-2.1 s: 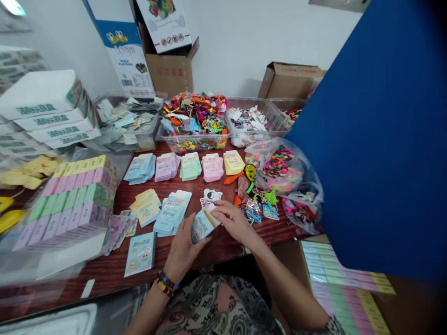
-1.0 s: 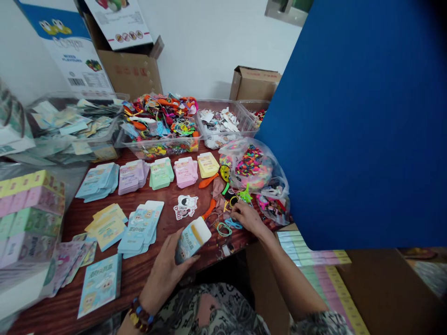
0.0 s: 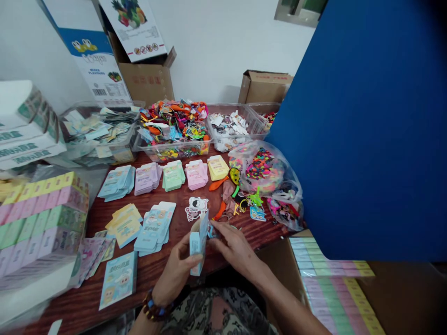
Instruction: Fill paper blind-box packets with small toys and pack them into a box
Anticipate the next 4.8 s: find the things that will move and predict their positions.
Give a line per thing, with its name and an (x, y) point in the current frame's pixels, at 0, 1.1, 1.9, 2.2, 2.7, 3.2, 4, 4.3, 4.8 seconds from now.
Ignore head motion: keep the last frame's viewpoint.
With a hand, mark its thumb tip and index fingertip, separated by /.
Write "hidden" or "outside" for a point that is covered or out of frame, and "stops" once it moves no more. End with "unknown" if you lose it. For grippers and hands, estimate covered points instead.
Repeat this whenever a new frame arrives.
light blue blind-box packet: (198, 245) (204, 242) (202, 242) (203, 240) (204, 238) (205, 236) (202, 240) (205, 236) (208, 233)
small yellow toy: (237, 208) (237, 208) (237, 208) (237, 208) (240, 208) (225, 225) (206, 222) (207, 224) hidden
left hand: (202, 253)/(204, 230) (200, 256)/(200, 226) (202, 252)/(196, 228) (202, 252)/(195, 229) (204, 250)/(197, 227) (202, 249)/(197, 225) (205, 251)/(198, 225) (206, 248)/(197, 224) (212, 243)/(204, 220)
right hand: (211, 241)/(205, 223) (219, 238)/(213, 242) (212, 239)/(201, 237) (236, 214)/(231, 214) (246, 213)/(243, 213) (233, 226)/(230, 228) (213, 231)/(207, 237) (214, 222)/(208, 223) (217, 220)/(209, 213)

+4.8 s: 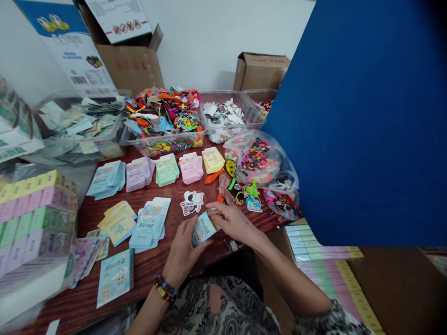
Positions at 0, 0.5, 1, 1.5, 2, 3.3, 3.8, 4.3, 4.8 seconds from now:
light blue blind-box packet: (204, 228) (209, 225) (210, 221) (207, 222) (207, 222) (187, 220) (187, 236) (188, 249) (192, 250)
left hand: (209, 237)/(200, 215) (212, 234)/(205, 209) (210, 231)/(203, 211) (209, 233)/(200, 214) (210, 233)/(201, 213) (199, 229)/(183, 212) (188, 231)/(183, 214) (186, 241)/(187, 230) (189, 241)/(180, 230)
right hand: (213, 215)/(204, 208) (218, 218)/(206, 203) (250, 170)/(246, 175) (249, 161)/(252, 166) (248, 164)/(250, 167) (204, 217)/(198, 214) (199, 222)/(192, 223) (198, 228)/(195, 227) (195, 227)/(189, 228)

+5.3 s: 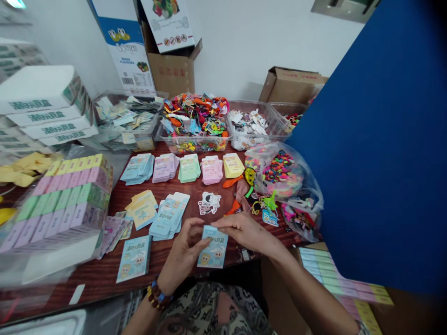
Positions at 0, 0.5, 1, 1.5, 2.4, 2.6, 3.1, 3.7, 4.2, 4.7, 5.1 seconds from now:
light blue blind-box packet: (213, 247) (210, 249) (167, 249) (131, 261) (128, 262) stops
light blue blind-box packet: (170, 214) (170, 214) (170, 214) (166, 217) (187, 246) (194, 242) (202, 247) (206, 259) (205, 267) (205, 262) (202, 264)
left hand: (210, 238)/(204, 224) (209, 239)/(211, 230) (171, 260)/(157, 231) (140, 265)/(120, 247) (192, 237)/(195, 226) (192, 235)/(189, 217) (194, 242)/(193, 223) (200, 251)/(200, 232) (201, 257)/(199, 240) (201, 252)/(204, 229) (200, 251)/(203, 235)
right hand: (218, 231)/(207, 229) (219, 237)/(212, 234) (184, 232)/(181, 228) (169, 218)/(177, 203) (193, 228)/(206, 229) (201, 228)/(212, 230) (209, 235)/(211, 220) (213, 230)/(210, 228) (211, 240)/(204, 238) (214, 244)/(205, 233) (211, 241)/(208, 238)

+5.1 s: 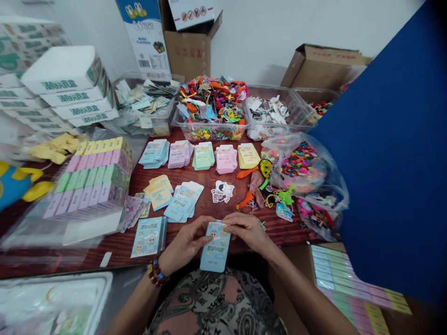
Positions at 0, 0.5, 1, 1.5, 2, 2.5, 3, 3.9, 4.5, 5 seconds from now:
light blue blind-box packet: (216, 248) (148, 225) (122, 238) (126, 236) (194, 212) (205, 216) (207, 221) (222, 219) stops
yellow and blue card: (160, 194) (160, 194) (160, 194) (157, 187) (212, 198) hidden hidden hidden hidden hidden
left hand: (214, 235)/(218, 220) (169, 224)/(131, 205) (143, 232)/(117, 220) (146, 231)/(122, 220) (197, 223)/(185, 200) (203, 228)/(198, 205) (207, 234)/(201, 211) (216, 230)/(213, 206) (222, 230)/(218, 208) (222, 228)/(215, 206)
right hand: (225, 227)/(222, 224) (159, 206)/(163, 207) (156, 201)/(156, 184) (161, 175)/(165, 178) (224, 191)/(225, 193) (231, 192)/(229, 193) (232, 187)/(234, 187) (239, 207)/(233, 208) (269, 194)/(265, 197) (269, 179)/(263, 178)

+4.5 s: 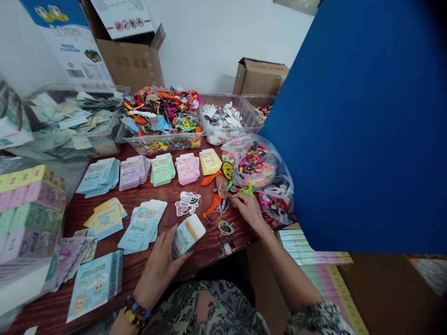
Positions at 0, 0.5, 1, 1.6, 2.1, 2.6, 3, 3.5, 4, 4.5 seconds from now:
light blue blind-box packet: (188, 235) (186, 234) (186, 237) (185, 238) (199, 234) (201, 233) (195, 235) (196, 236) (194, 236) (198, 236)
thin purple bracelet: hidden hidden hidden (218, 207) (218, 217) hidden hidden hidden hidden hidden
left hand: (189, 248)/(181, 226) (188, 246)/(178, 224) (188, 249)/(179, 225) (187, 251)/(178, 227) (196, 248)/(190, 225) (199, 247)/(193, 222) (196, 246)/(188, 225) stops
right hand: (232, 198)/(229, 201) (228, 183)/(224, 183) (230, 200)/(229, 203) (226, 203)/(228, 206) (222, 209)/(225, 210) (214, 219)/(210, 220) (256, 196)/(252, 197) (251, 201)/(250, 204) (257, 208)/(255, 203) (253, 208)/(255, 206)

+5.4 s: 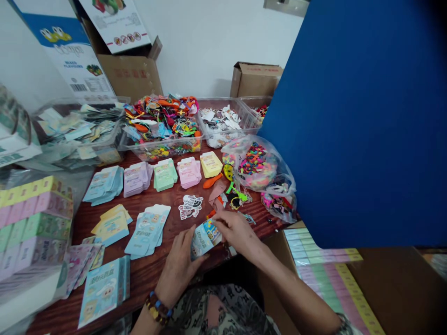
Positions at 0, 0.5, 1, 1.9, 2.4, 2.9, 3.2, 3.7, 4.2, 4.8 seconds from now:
light blue blind-box packet: (205, 238) (200, 235) (199, 240) (202, 227) (193, 225) (191, 237) (191, 244) (188, 255) (189, 262) (189, 258)
left hand: (203, 252)/(198, 226) (200, 248)/(192, 225) (198, 252)/(190, 229) (205, 239)/(195, 217) (199, 237)/(186, 217) (188, 236)/(182, 220) (184, 244)/(183, 225) (182, 251)/(179, 236) (183, 257)/(176, 243) (184, 251)/(180, 232)
right hand: (212, 225)/(208, 228) (226, 208)/(221, 210) (243, 172)/(243, 173) (210, 217)/(209, 219) (203, 224)/(199, 225) (198, 230)/(192, 223) (199, 233)/(197, 227) (195, 232)/(190, 229) (191, 240)/(186, 240) (195, 241)/(183, 240)

